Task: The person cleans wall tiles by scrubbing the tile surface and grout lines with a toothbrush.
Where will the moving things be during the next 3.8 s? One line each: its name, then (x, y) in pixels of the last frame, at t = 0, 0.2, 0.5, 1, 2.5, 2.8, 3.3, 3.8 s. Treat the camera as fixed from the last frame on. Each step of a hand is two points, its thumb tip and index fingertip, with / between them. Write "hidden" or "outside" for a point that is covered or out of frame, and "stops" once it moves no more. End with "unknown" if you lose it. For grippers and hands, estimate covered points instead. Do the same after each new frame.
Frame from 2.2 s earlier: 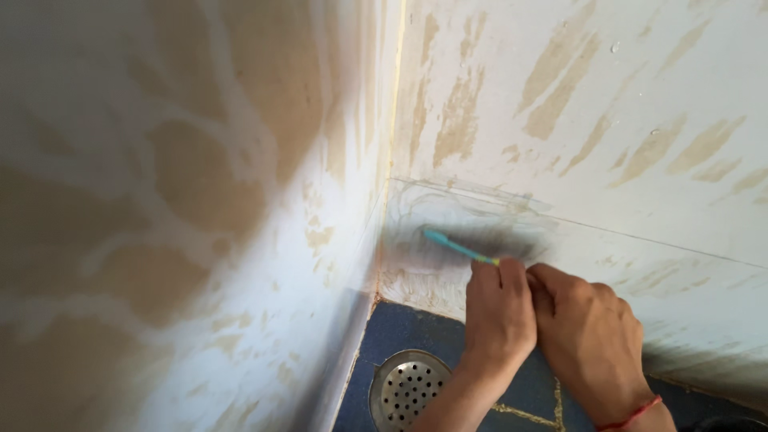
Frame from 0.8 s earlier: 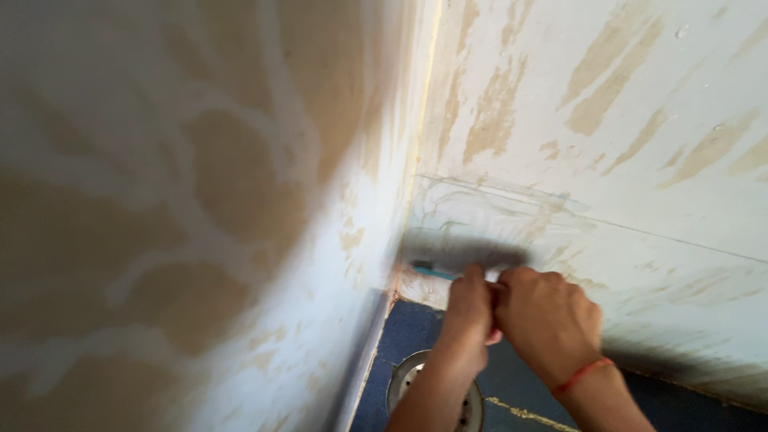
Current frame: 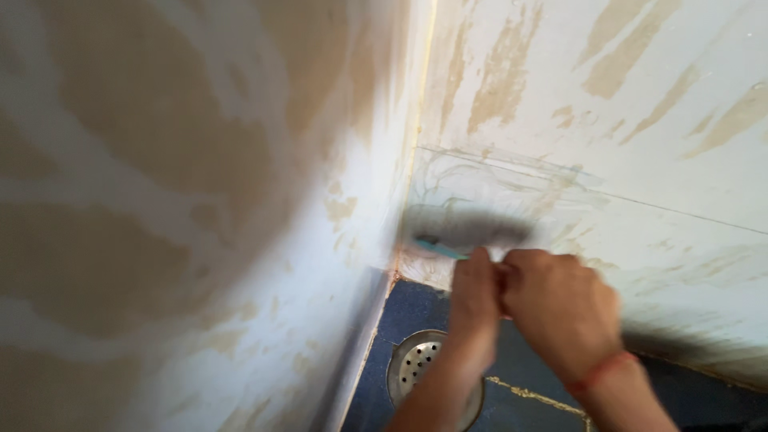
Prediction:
turquoise and yellow toothbrush: (464, 257) (464, 274) (477, 254) (456, 288) (447, 280) (480, 280) (504, 291) (508, 304)
left hand: (480, 255)/(506, 280) (484, 267)/(507, 292) (490, 247)/(513, 269) (448, 381)/(436, 375) (407, 353)/(411, 325) (409, 350)/(411, 319) (414, 350)/(413, 309) (418, 350)/(416, 309)
right hand: (507, 272)/(513, 293) (503, 295)/(513, 302) (518, 275)/(529, 279) (482, 298)/(487, 298) (461, 276)/(452, 275) (504, 278)/(494, 276) (527, 296)/(518, 290) (528, 301)/(518, 300)

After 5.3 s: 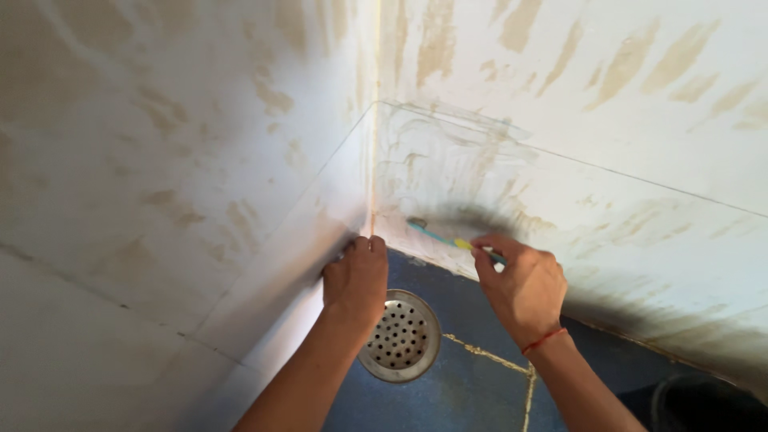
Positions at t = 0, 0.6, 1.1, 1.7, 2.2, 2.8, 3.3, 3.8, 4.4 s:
turquoise and yellow toothbrush: (462, 244) (500, 278) (484, 276) (496, 253) (501, 252) (482, 219) (492, 228) (479, 232) (521, 239)
left hand: (369, 285)/(371, 252) (375, 282)/(375, 254) (375, 282)/(372, 257) (372, 293)/(370, 258) (372, 291)/(370, 256) (378, 219)/(388, 181) (436, 128)/(431, 136) (432, 142)/(415, 148) (424, 147)/(412, 152)
right hand: (481, 254)/(479, 247) (517, 276)/(514, 272) (498, 275)/(495, 271) (517, 259)/(515, 251) (522, 259)/(522, 253) (502, 235)/(503, 227) (511, 241)/(512, 240) (502, 237)/(502, 237) (543, 254)/(544, 252)

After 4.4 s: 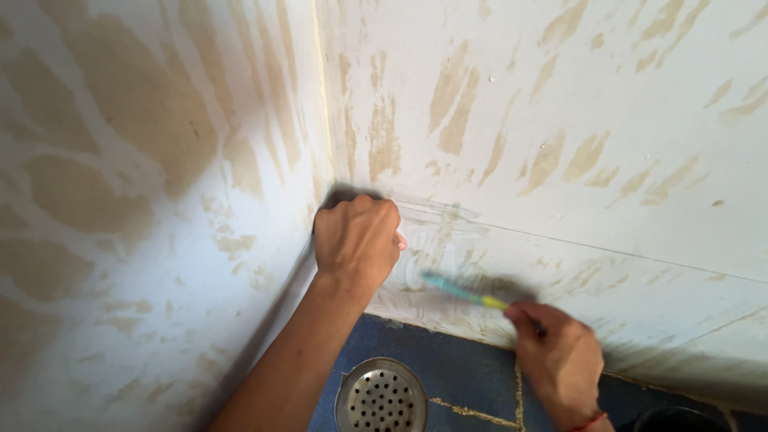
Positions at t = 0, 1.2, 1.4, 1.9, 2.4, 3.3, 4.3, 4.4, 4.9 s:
turquoise and yellow toothbrush: (491, 301) (475, 318) (498, 292) (493, 287) (484, 312) (475, 301) (473, 282) (476, 270) (443, 254)
left hand: (393, 238)/(383, 244) (396, 238)/(381, 244) (396, 243)/(381, 240) (397, 244)/(381, 244) (393, 253)/(388, 245) (500, 294)/(518, 295) (492, 271)/(514, 274) (496, 267)/(517, 273) (459, 248)/(477, 256)
right hand: (513, 314)/(513, 310) (500, 321)/(497, 323) (522, 306)/(518, 308) (511, 304)/(506, 306) (505, 334)/(495, 332) (518, 317)/(517, 303) (511, 293)/(511, 279) (513, 292)/(516, 275) (481, 280)/(482, 263)

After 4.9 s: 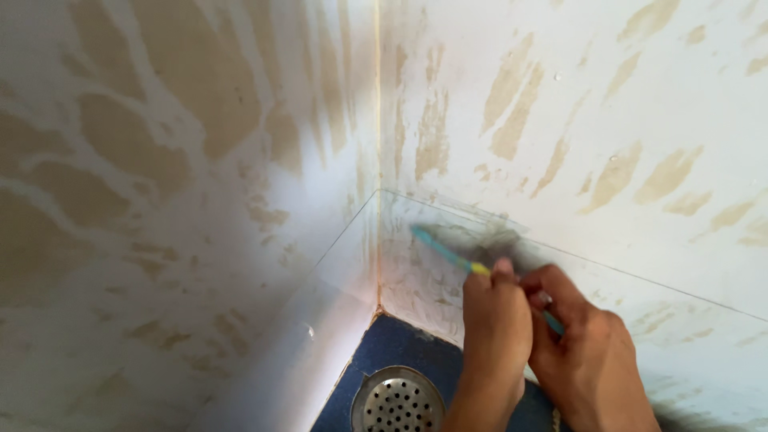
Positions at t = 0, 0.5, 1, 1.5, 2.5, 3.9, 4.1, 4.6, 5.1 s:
turquoise and yellow toothbrush: (480, 270) (450, 249) (445, 258) (471, 275) (567, 277) (516, 298) (519, 336) (484, 359) (474, 327)
left hand: (499, 268)/(519, 279) (471, 247)/(501, 270) (463, 248)/(490, 266) (504, 280)/(509, 314) (391, 249)/(389, 257) (507, 308)/(519, 313) (507, 336)/(517, 345) (480, 349)/(483, 368) (476, 317)/(470, 336)
right hand: (519, 305)/(523, 286) (490, 281)/(491, 270) (479, 276)/(481, 274) (513, 308)/(525, 302) (599, 298)/(599, 297) (539, 324)/(536, 328) (521, 352)/(513, 352) (484, 375)/(479, 367) (463, 342)/(448, 334)

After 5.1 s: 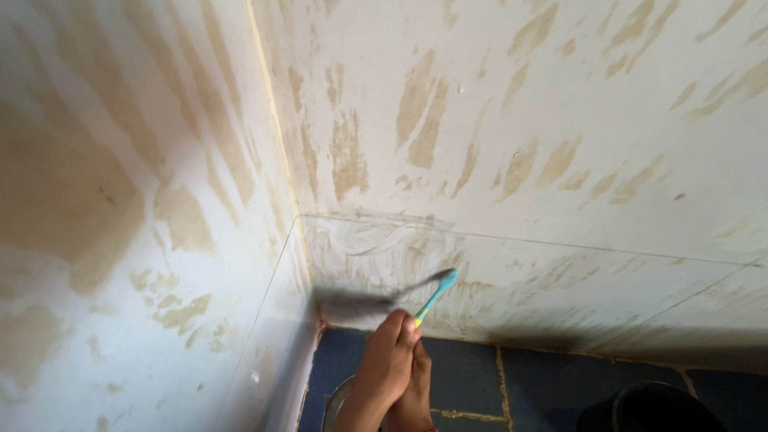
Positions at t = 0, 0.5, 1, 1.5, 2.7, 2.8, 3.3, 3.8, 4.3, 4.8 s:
turquoise and yellow toothbrush: (416, 322) (402, 302) (397, 296) (405, 290) (432, 310) (446, 295) (473, 340) (624, 289) (615, 291) (603, 306)
left hand: (417, 315)/(415, 333) (396, 304)/(385, 310) (381, 303)/(363, 308) (387, 301)/(369, 310) (418, 309)/(404, 330) (433, 305)/(410, 326) (467, 337)/(439, 335) (459, 340)/(443, 347) (456, 284)/(485, 273) (476, 273)/(492, 251)
right hand: (410, 338)/(393, 333) (371, 321)/(354, 325) (355, 328)/(343, 328) (351, 327)/(342, 325) (384, 323)/(365, 316) (389, 322)/(371, 315) (460, 359)/(438, 349) (671, 297)/(660, 298) (663, 299)/(649, 302) (653, 312)/(634, 312)

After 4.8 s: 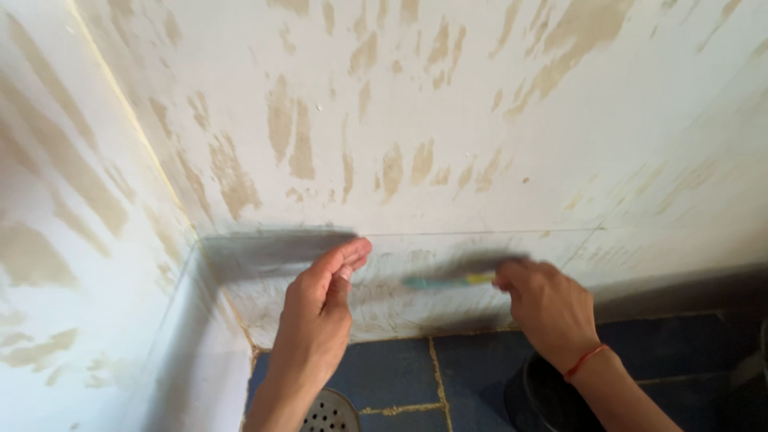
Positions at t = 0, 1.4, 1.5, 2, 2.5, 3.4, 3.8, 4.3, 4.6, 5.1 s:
turquoise and yellow toothbrush: (479, 278) (433, 257) (451, 269) (443, 269) (434, 263) (436, 277) (437, 283) (421, 276) (424, 258) (423, 302)
left hand: (348, 265)/(365, 243) (298, 256)/(322, 243) (298, 255)/(322, 242) (292, 257)/(315, 245) (297, 265)/(322, 250) (290, 270)/(314, 254) (286, 274)/(309, 256) (298, 284)/(322, 266) (291, 293)/(317, 273) (364, 343)/(378, 345)
right hand: (515, 277)/(503, 280) (465, 259)/(458, 266) (483, 263)/(475, 270) (473, 269)/(464, 273) (464, 275)/(455, 277) (464, 290)/(456, 289) (465, 296)/(458, 296) (453, 272)/(448, 276) (450, 251)/(453, 256) (438, 292)/(453, 293)

